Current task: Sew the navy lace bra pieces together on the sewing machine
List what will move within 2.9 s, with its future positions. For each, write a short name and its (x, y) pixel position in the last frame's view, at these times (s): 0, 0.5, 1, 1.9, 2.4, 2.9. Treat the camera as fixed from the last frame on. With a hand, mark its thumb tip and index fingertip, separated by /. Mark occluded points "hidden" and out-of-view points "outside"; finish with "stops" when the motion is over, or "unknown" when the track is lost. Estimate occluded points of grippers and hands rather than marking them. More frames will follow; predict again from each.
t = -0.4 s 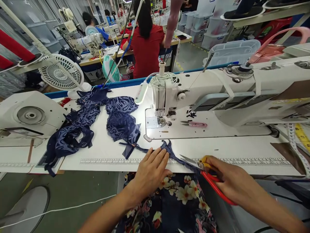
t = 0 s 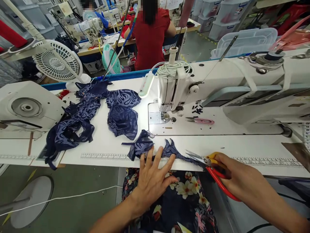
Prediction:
red and yellow handled scissors: (211, 166) (211, 167) (221, 213) (216, 203) (217, 204) (213, 206)
navy lace bra band: (170, 150) (169, 152) (173, 160) (179, 163) (182, 164) (183, 164)
left hand: (176, 177)/(173, 155) (159, 171)/(153, 150) (188, 174)/(191, 182) (194, 179)/(193, 186) (193, 178)/(192, 188) (195, 178)/(189, 190)
right hand: (216, 171)/(213, 167) (213, 169)/(215, 169) (236, 217)/(226, 212) (208, 206)/(214, 207) (208, 207)/(217, 207) (203, 208)/(213, 218)

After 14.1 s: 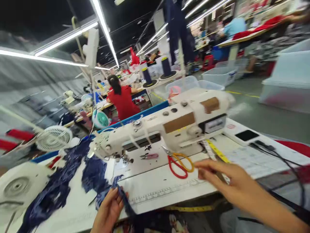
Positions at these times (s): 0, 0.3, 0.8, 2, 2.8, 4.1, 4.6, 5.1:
red and yellow handled scissors: (177, 162) (177, 162) (177, 162) (177, 162) (177, 162) hidden (135, 182) (133, 183)
navy lace bra band: (116, 186) (106, 181) (115, 174) (118, 175) (118, 175) (111, 177) stops
left hand: (118, 190)/(116, 189) (107, 183)/(107, 182) (106, 196)/(110, 192) (121, 188)/(122, 175) (119, 189)/(120, 175) (105, 175)/(106, 170) (112, 179)/(112, 167) (111, 182)/(112, 166)
right hand: (199, 167)/(194, 167) (109, 202)/(114, 194) (142, 165)/(140, 158) (122, 176)/(118, 172) (123, 175)/(119, 171) unknown

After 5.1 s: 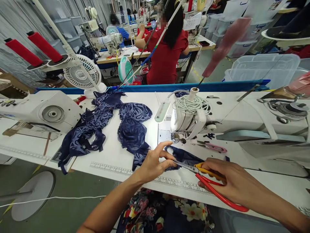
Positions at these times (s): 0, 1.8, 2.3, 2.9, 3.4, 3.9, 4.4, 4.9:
red and yellow handled scissors: (204, 176) hidden (261, 171) stops
navy lace bra band: (174, 157) hidden (173, 146) (166, 149) (165, 154) (177, 153) (173, 153) (173, 153)

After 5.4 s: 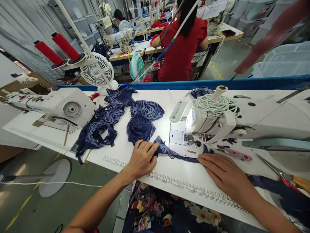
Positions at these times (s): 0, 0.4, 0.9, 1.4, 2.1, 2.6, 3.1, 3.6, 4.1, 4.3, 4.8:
navy lace bra band: (206, 155) (216, 157) (216, 156) (215, 155) (220, 154) (220, 153) (203, 166) (202, 166) (180, 148) (177, 148) (169, 151)
navy bra cup with mesh lining: (140, 129) (140, 129) (140, 129) (140, 129) (140, 129) (140, 129) (140, 129) (140, 129) (140, 129) (140, 126) (134, 131)
left hand: (155, 156)/(159, 145) (144, 148)/(154, 144) (152, 149)/(163, 141) (166, 146)/(165, 147) (182, 155)/(181, 156) (177, 150)/(181, 145) (186, 155)/(190, 145) (185, 154)/(187, 143) (150, 148)/(153, 142) (149, 134)/(144, 133) (132, 130)/(132, 133)
right hand: (206, 166)/(196, 158) (215, 167)/(206, 160) (216, 167)/(205, 160) (178, 144)/(178, 149) (194, 161)/(188, 160) (188, 143)/(181, 141) (208, 149)/(204, 152) (208, 149)/(206, 150) (196, 159)/(189, 155) (188, 158)/(183, 154) (136, 125)/(139, 123)

